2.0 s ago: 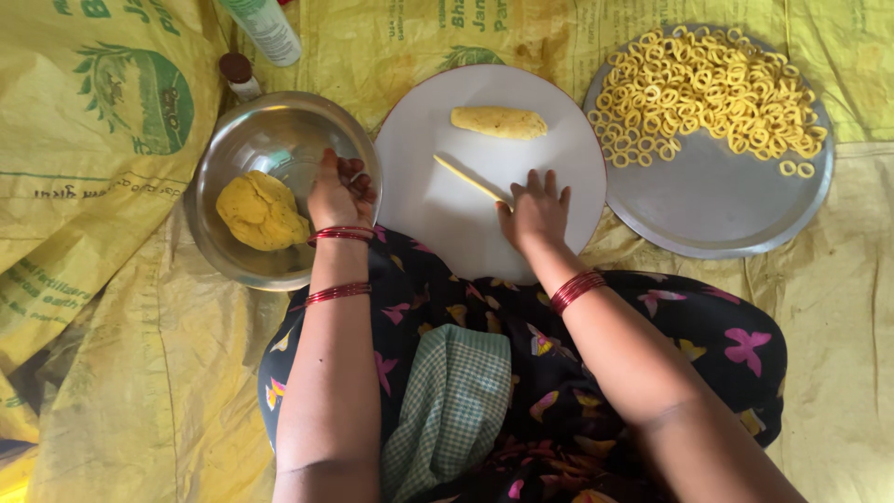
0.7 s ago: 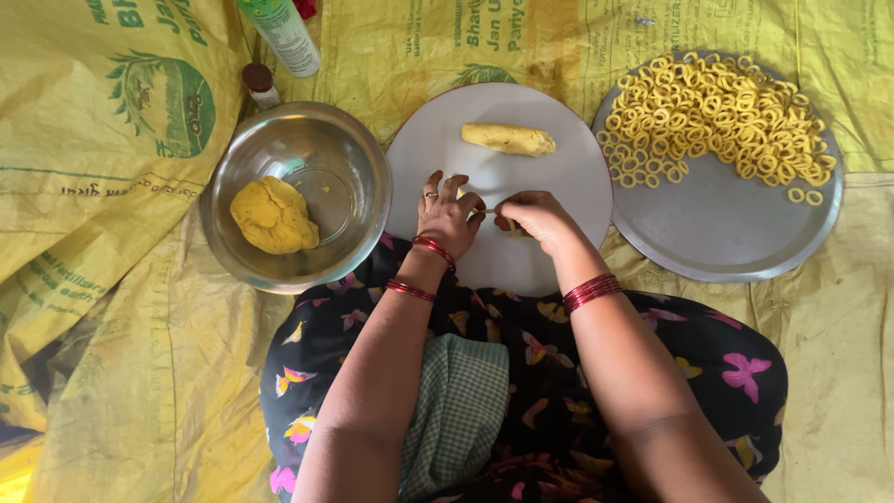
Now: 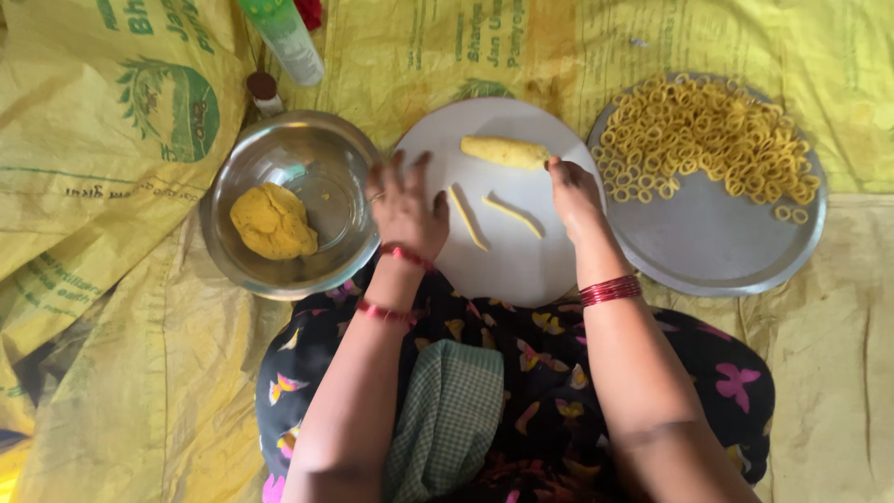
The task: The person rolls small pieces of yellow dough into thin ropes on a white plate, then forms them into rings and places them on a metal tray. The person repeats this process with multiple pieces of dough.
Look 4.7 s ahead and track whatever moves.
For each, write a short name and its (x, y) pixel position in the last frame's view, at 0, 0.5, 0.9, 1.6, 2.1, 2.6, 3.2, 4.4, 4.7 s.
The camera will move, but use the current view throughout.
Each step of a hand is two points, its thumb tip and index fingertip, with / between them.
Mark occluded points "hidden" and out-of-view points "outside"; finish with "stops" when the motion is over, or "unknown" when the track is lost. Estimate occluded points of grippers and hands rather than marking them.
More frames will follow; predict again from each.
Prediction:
thick yellow dough log: (507, 152) (506, 159) (484, 117) stops
thin yellow dough rope: (515, 214) (515, 214) (515, 214) (513, 218) (513, 218) (516, 209) (537, 194) (520, 213) (515, 219)
left hand: (441, 197)/(426, 154) (400, 175)/(371, 150) (402, 168)/(372, 142) (406, 172)/(407, 176) (371, 161)/(383, 197) (365, 162)/(381, 194) (367, 163)/(381, 189) (375, 158)/(388, 183) (375, 158)/(389, 182)
right hand: (551, 155)/(546, 162) (510, 174)/(502, 132) (495, 122)/(481, 108) (527, 236)/(544, 186) (482, 262)/(520, 229) (492, 255)/(523, 218) (516, 218)/(558, 185) (477, 258)/(507, 218) (469, 260)/(498, 221)

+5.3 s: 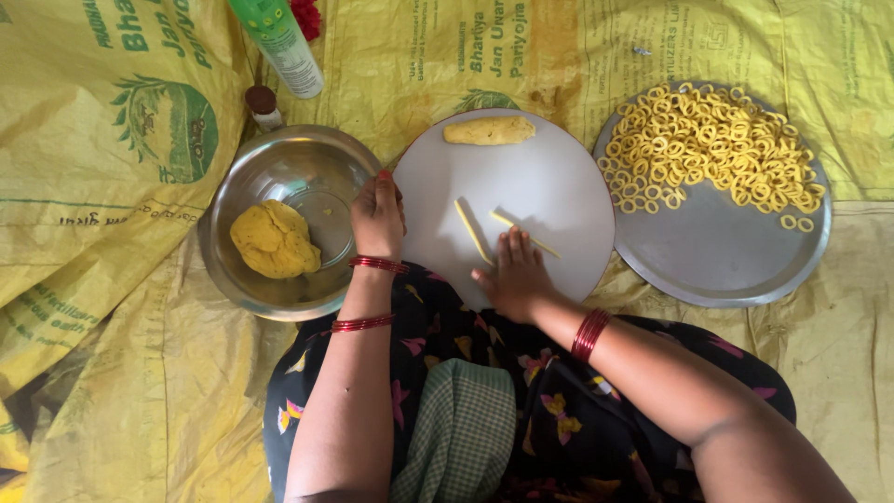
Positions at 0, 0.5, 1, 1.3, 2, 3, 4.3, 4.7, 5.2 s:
thin yellow dough rope: (524, 235) (546, 202) (528, 232) (541, 204) (527, 224) (518, 216) (537, 201) (527, 222) (536, 207)
right hand: (477, 269)/(506, 232) (509, 198)/(543, 167) (467, 270)/(493, 232) (487, 201)/(520, 168) (461, 247)/(491, 210) (533, 200)/(555, 178) (500, 227)/(530, 187) (489, 268)/(520, 232) (509, 237)/(542, 202)

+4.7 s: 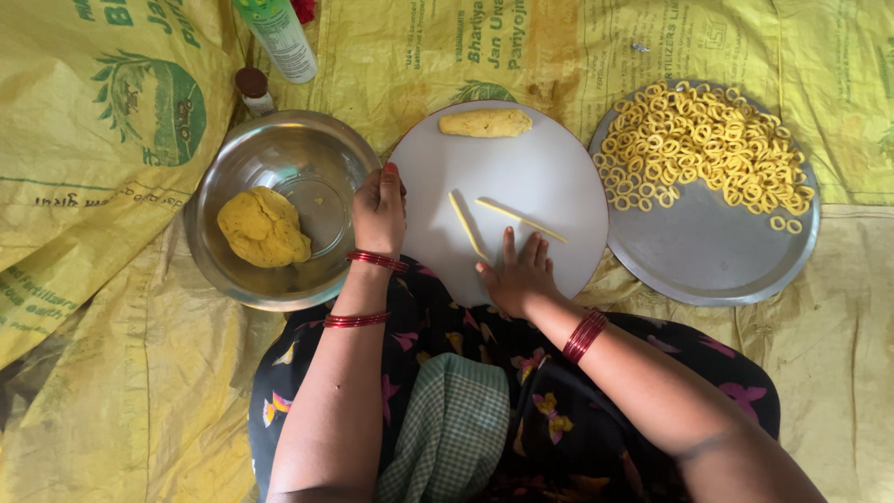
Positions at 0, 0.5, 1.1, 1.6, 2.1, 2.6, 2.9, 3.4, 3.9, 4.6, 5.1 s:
thin yellow dough rope: (521, 219) (531, 205) (532, 199) (520, 228) (532, 207) (533, 204) (550, 187) stops
thin yellow dough rope: (467, 226) (467, 226) (467, 226) (467, 226) (467, 226) (467, 226) (467, 226) (470, 226) (507, 237) stops
left hand: (390, 165)/(402, 195) (393, 167)/(405, 196) (394, 166)/(406, 197) (393, 165)/(405, 196) (394, 166)/(407, 196) (394, 165)/(406, 197) (395, 166)/(407, 196) (395, 165)/(407, 197) (393, 164)/(407, 193) (393, 190)/(408, 181) (394, 191)/(409, 186)
right hand: (481, 264)/(513, 228) (502, 233)/(536, 199) (517, 223)/(557, 192) (519, 267)/(540, 221) (539, 244)/(561, 194) (535, 251)/(535, 207) (578, 212)/(597, 172) (474, 257)/(493, 247) (545, 241)/(557, 238) (479, 285)/(506, 244) (475, 289)/(497, 243)

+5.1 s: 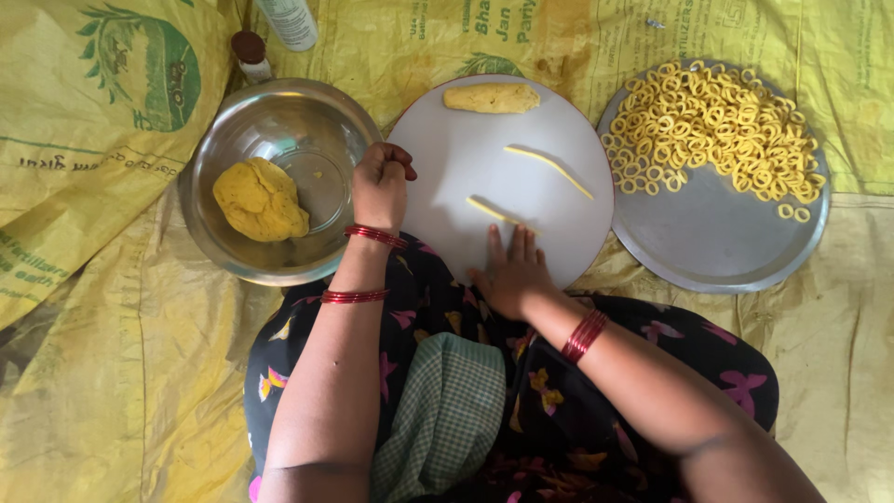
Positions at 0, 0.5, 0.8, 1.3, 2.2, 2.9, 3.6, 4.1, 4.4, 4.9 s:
thin yellow dough rope: (503, 218) (506, 198) (493, 237) (500, 211) (483, 228) (491, 218) (491, 209) (489, 206) stops
right hand: (471, 271)/(495, 225) (478, 230)/(504, 184) (449, 290)/(470, 240) (455, 239)/(479, 193) (435, 259)/(459, 215) (434, 252)/(452, 203) (421, 223)/(438, 180) (427, 204)/(439, 164) (421, 216)/(427, 174) (431, 206)/(437, 163)

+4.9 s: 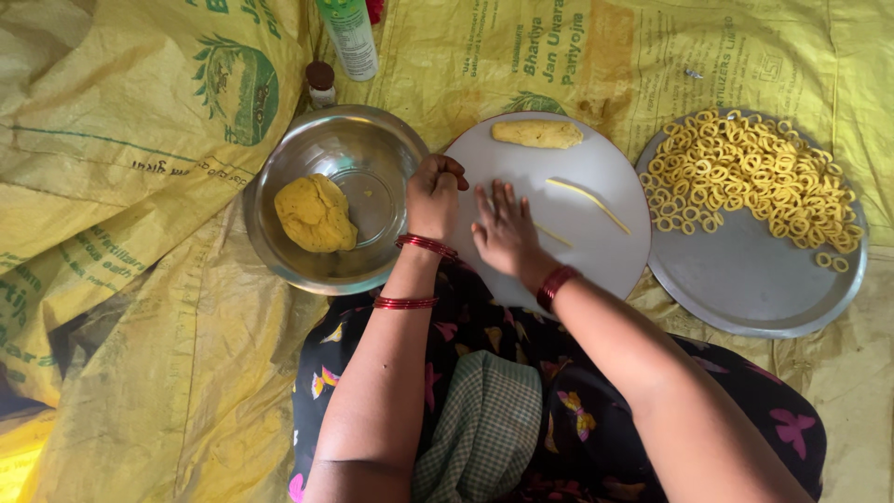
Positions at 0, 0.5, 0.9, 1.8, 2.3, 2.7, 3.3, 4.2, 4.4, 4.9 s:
thin yellow dough rope: (531, 222) (511, 245) (512, 246) (513, 246) (536, 217) (520, 248) (529, 248) (538, 246) (539, 246) (552, 216)
right hand: (473, 223)/(480, 184) (494, 243)/(502, 200) (479, 270)/(479, 219) (467, 267)/(471, 215) (521, 230)/(532, 181) (499, 295)/(503, 243) (516, 301)/(524, 250) (526, 294)/(550, 251) (526, 295)/(550, 253) (625, 250)/(666, 209)

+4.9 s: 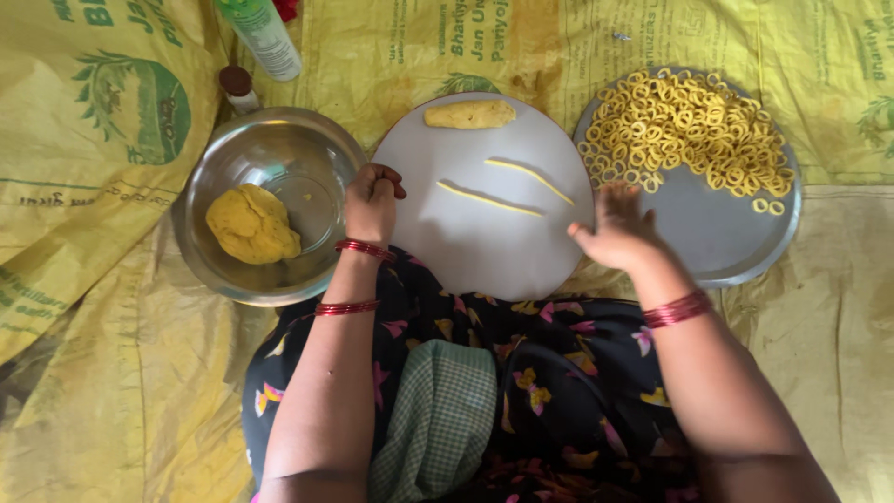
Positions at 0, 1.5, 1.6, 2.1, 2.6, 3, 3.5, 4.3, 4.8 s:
thin yellow dough rope: (490, 200) (497, 214) (503, 203) (497, 218) (496, 220) (492, 222) (483, 229) stops
left hand: (383, 181)/(397, 178) (403, 194)/(411, 193) (404, 193)/(411, 192) (403, 193)/(411, 193) (404, 192)/(412, 192) (404, 191)/(413, 189) (404, 188)/(411, 185) (402, 186)/(409, 183) (412, 192)/(415, 187)
right hand: (569, 225)/(606, 179) (505, 254)/(535, 217) (508, 237)/(536, 200) (498, 269)/(520, 230) (490, 271)/(512, 230) (474, 261)/(497, 219) (460, 273)/(482, 230) (448, 261)/(469, 221) (467, 259)/(482, 218)

